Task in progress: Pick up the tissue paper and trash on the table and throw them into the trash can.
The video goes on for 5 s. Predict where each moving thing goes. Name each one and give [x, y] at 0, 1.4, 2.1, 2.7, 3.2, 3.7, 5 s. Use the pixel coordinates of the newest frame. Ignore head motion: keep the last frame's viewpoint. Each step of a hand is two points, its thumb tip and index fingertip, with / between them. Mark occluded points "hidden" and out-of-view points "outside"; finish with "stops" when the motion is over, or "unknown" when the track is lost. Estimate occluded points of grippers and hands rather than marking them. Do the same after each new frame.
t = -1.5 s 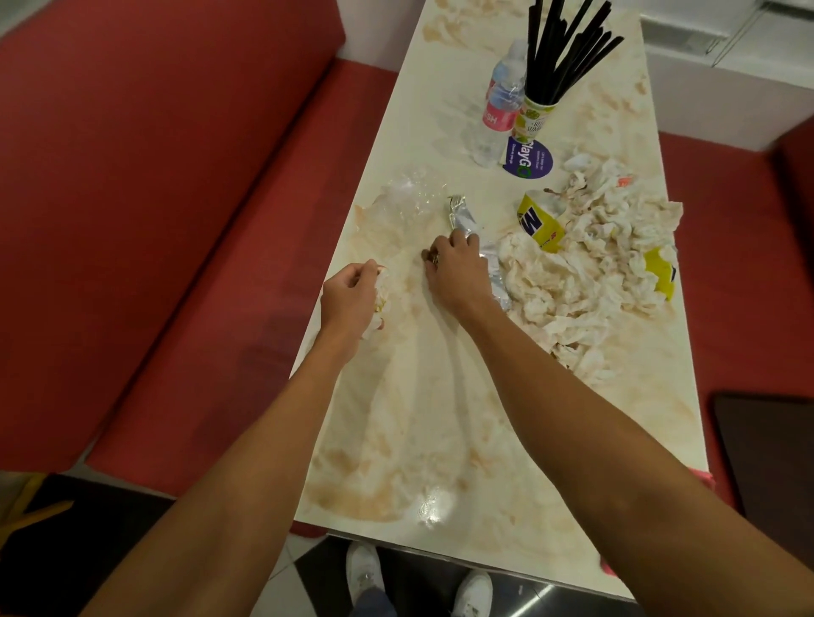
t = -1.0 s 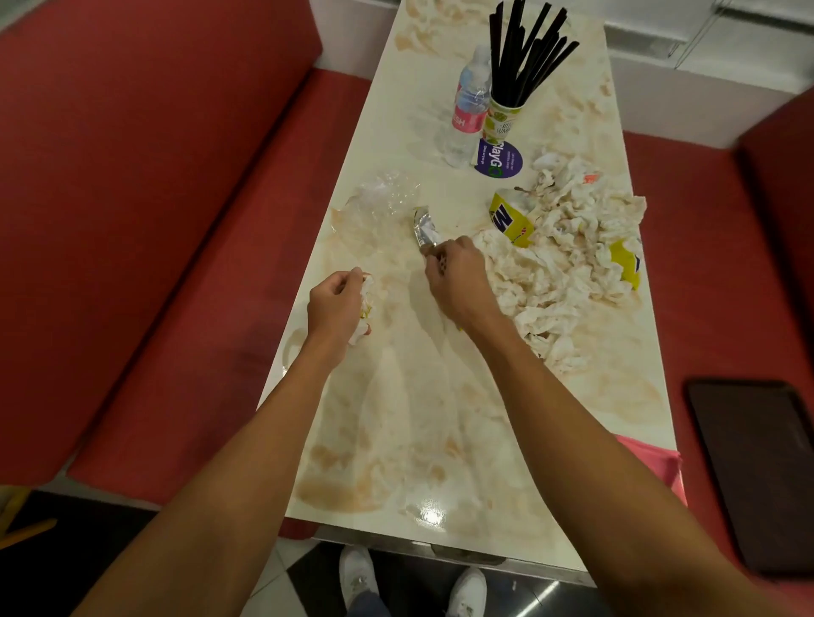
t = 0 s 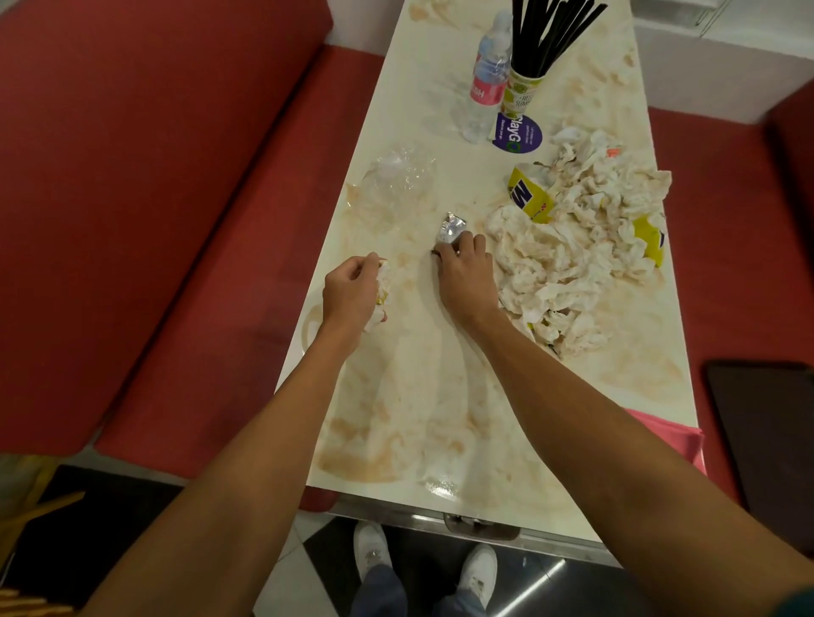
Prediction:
stained crumpled tissue wad: [378, 299] [540, 607] [486, 540] [462, 491] [469, 488] [480, 492] [475, 506]
silver and yellow foil wrapper: [452, 232] [604, 602] [541, 544] [479, 488] hidden hidden hidden
left hand: [376, 257]/[389, 272] [563, 572]/[556, 590] [493, 513]/[493, 517] [466, 466]/[464, 469] [475, 466]/[472, 463] [488, 487]/[481, 470] [574, 527]/[575, 512]
right hand: [450, 263]/[449, 258] [615, 603]/[597, 581] [542, 541]/[534, 524] [475, 497]/[479, 468] [488, 492]/[488, 472] [518, 493]/[514, 477] [625, 547]/[597, 518]

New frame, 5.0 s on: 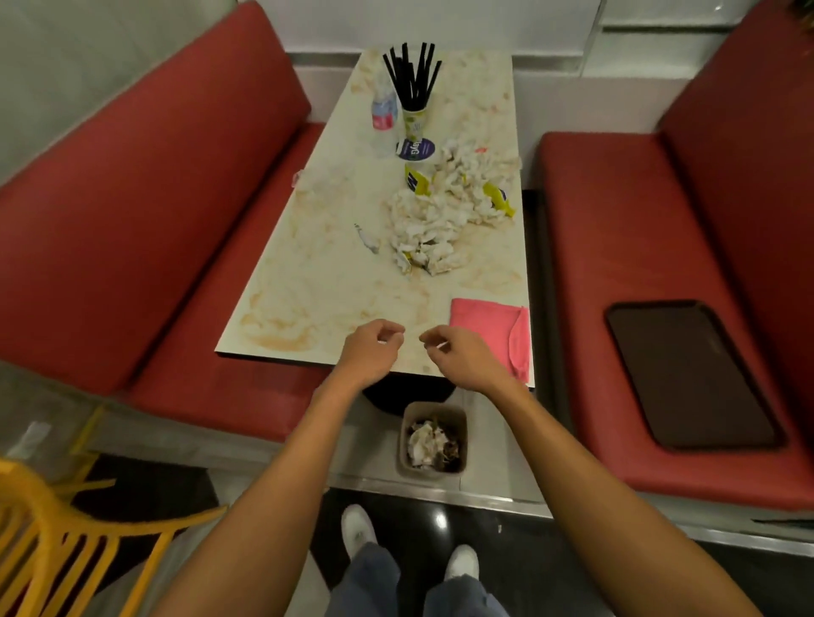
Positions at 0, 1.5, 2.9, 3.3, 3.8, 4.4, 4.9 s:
crumpled tissue with yellow scrap: [425, 257] [411, 271] [365, 274] [349, 269] [332, 259] [326, 246] [320, 257]
white paper napkin: [426, 233] [426, 233] [426, 233] [381, 254] [386, 244] [372, 235] [417, 200]
left hand: [399, 336]/[404, 332] [375, 261]/[383, 259] [356, 256]/[364, 266] [356, 249]/[353, 266] [345, 249]/[349, 247] [336, 233]/[339, 235] [320, 237]/[323, 243]
right hand: [432, 346]/[422, 338] [413, 291]/[416, 275] [385, 265]/[382, 249] [393, 262]/[391, 256] [403, 253]/[399, 225] [394, 235]/[391, 228] [426, 189]/[422, 179]

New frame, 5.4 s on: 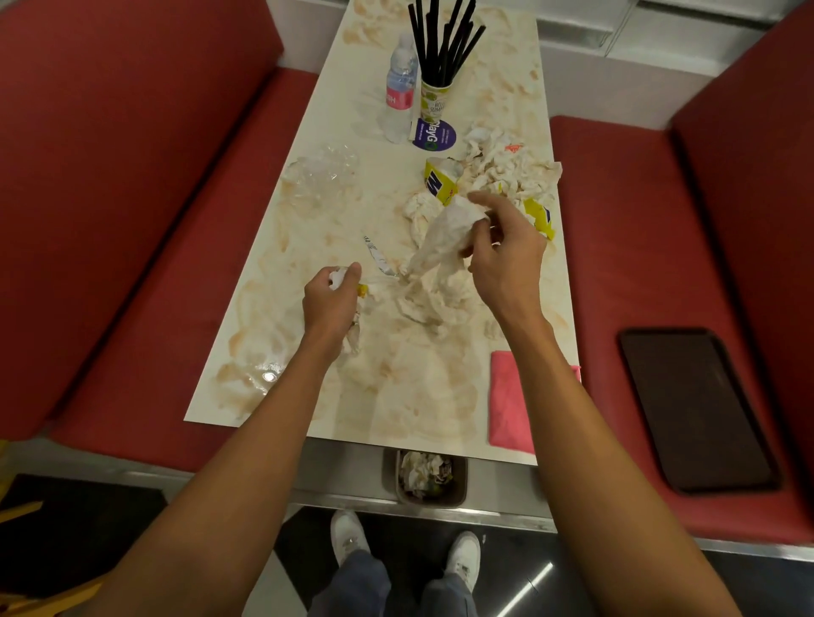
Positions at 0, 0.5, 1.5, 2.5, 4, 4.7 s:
crumpled tissue with yellow scrap: [351, 295] [343, 306] [343, 323] [405, 518] [431, 462] [411, 472]
white paper napkin: [449, 235] [407, 316] [426, 347] [482, 556] [460, 458] [423, 455]
left hand: [354, 263]/[354, 275] [345, 277]/[344, 286] [344, 293]/[344, 300] [416, 505]/[422, 522] [438, 460]/[434, 446] [401, 451]/[406, 447]
right hand: [487, 225]/[470, 203] [415, 315]/[432, 284] [421, 356]/[433, 331] [477, 542]/[476, 533] [455, 458]/[464, 450] [415, 480]/[422, 450]

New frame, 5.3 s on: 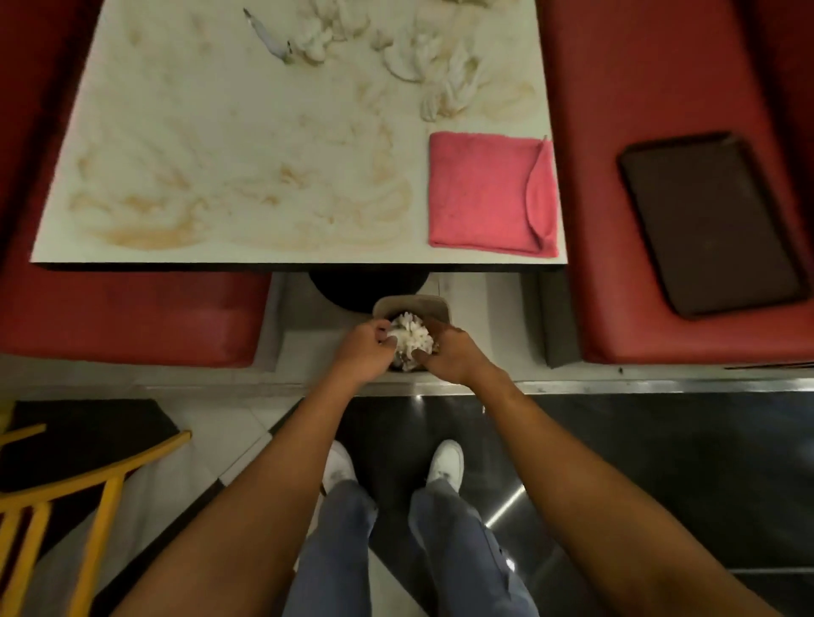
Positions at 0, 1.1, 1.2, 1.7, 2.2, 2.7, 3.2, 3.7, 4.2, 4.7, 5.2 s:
crumpled white tissue bunch: [435, 70] [435, 70] [435, 70] [435, 70] [400, 50] [331, 32] [257, 60] [249, 65] [279, 39] [264, 57] [249, 54]
long crumpled white tissue: [337, 15] [337, 15] [337, 15] [337, 15] [337, 15] [337, 15] [337, 15] [335, 1] [314, 66] hidden hidden
left hand: [393, 340]/[390, 327] [352, 68]/[360, 68] [343, 48]/[354, 47] [350, 29]/[357, 20] [280, 29]/[273, 6] outside [210, 14]/[253, 30] outside/[242, 35] outside [234, 6]/[255, 36] outside/[237, 29]
right hand: [421, 355]/[424, 326] [428, 131]/[446, 72] [425, 114]/[449, 51] [439, 112]/[477, 33] [411, 74]/[397, 4] [324, 32]/[331, 10] [308, 42]/[282, 23] [321, 56]/[318, 40] [283, 13]/outside [328, 16]/outside [291, 11]/[286, 4]

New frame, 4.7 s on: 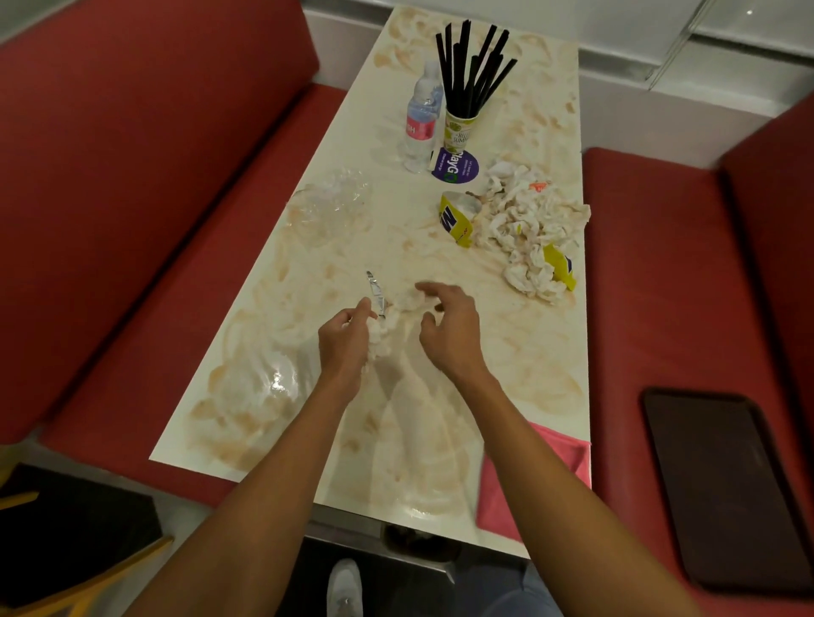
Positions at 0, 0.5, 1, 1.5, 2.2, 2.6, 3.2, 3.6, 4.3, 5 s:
crumpled white tissue bunch: [376, 331] [367, 327] [348, 340] [333, 327] [400, 302] [423, 300] [426, 309] [419, 315] [389, 398] [417, 595]
thin silver wrapper strip: [376, 294] [376, 294] [376, 294] [371, 278] hidden hidden hidden hidden hidden hidden
tissue clump with yellow wrapper: [543, 272] [543, 272] [543, 272] [543, 272] [510, 262] [527, 271] [514, 276] [516, 289] [524, 411] outside
left hand: [367, 301]/[377, 323] [364, 292]/[364, 313] [346, 316]/[345, 324] [331, 303]/[331, 303] [402, 281]/[401, 279] [427, 278]/[427, 274] [431, 285]/[431, 283] [421, 292]/[422, 290] [391, 369]/[395, 363] [418, 554]/[423, 554]
right hand: [433, 322]/[418, 289] [407, 314]/[405, 306] [385, 350]/[353, 330] [396, 316]/[373, 298] [529, 260]/[515, 248] [543, 251]/[549, 242] [522, 261]/[531, 257] [522, 264]/[529, 257] [521, 414]/[529, 400] outside

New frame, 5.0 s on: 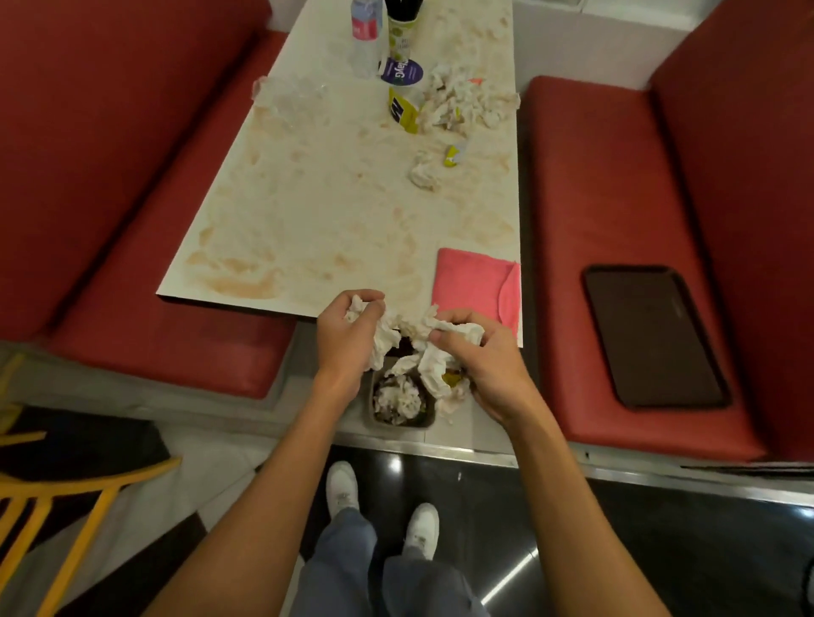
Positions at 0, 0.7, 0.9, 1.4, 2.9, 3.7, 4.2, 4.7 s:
crumpled white tissue bunch: [380, 333] [388, 387] [390, 381] [384, 386] [400, 395] stops
tissue clump with yellow wrapper: [440, 356] [426, 392] [418, 383] [403, 388] [415, 405] stops
left hand: [378, 305]/[381, 299] [384, 372]/[384, 370] [385, 363]/[384, 370] [380, 367]/[380, 375] [398, 389]/[394, 379] [407, 349]/[410, 343] [405, 217]/[411, 212] [431, 166]/[433, 161]
right hand: [432, 338]/[433, 324] [425, 385]/[428, 376] [420, 373]/[424, 368] [403, 393]/[403, 383] [418, 400]/[417, 387] [438, 373]/[429, 352] [456, 240]/[449, 219] [474, 192]/[471, 166]

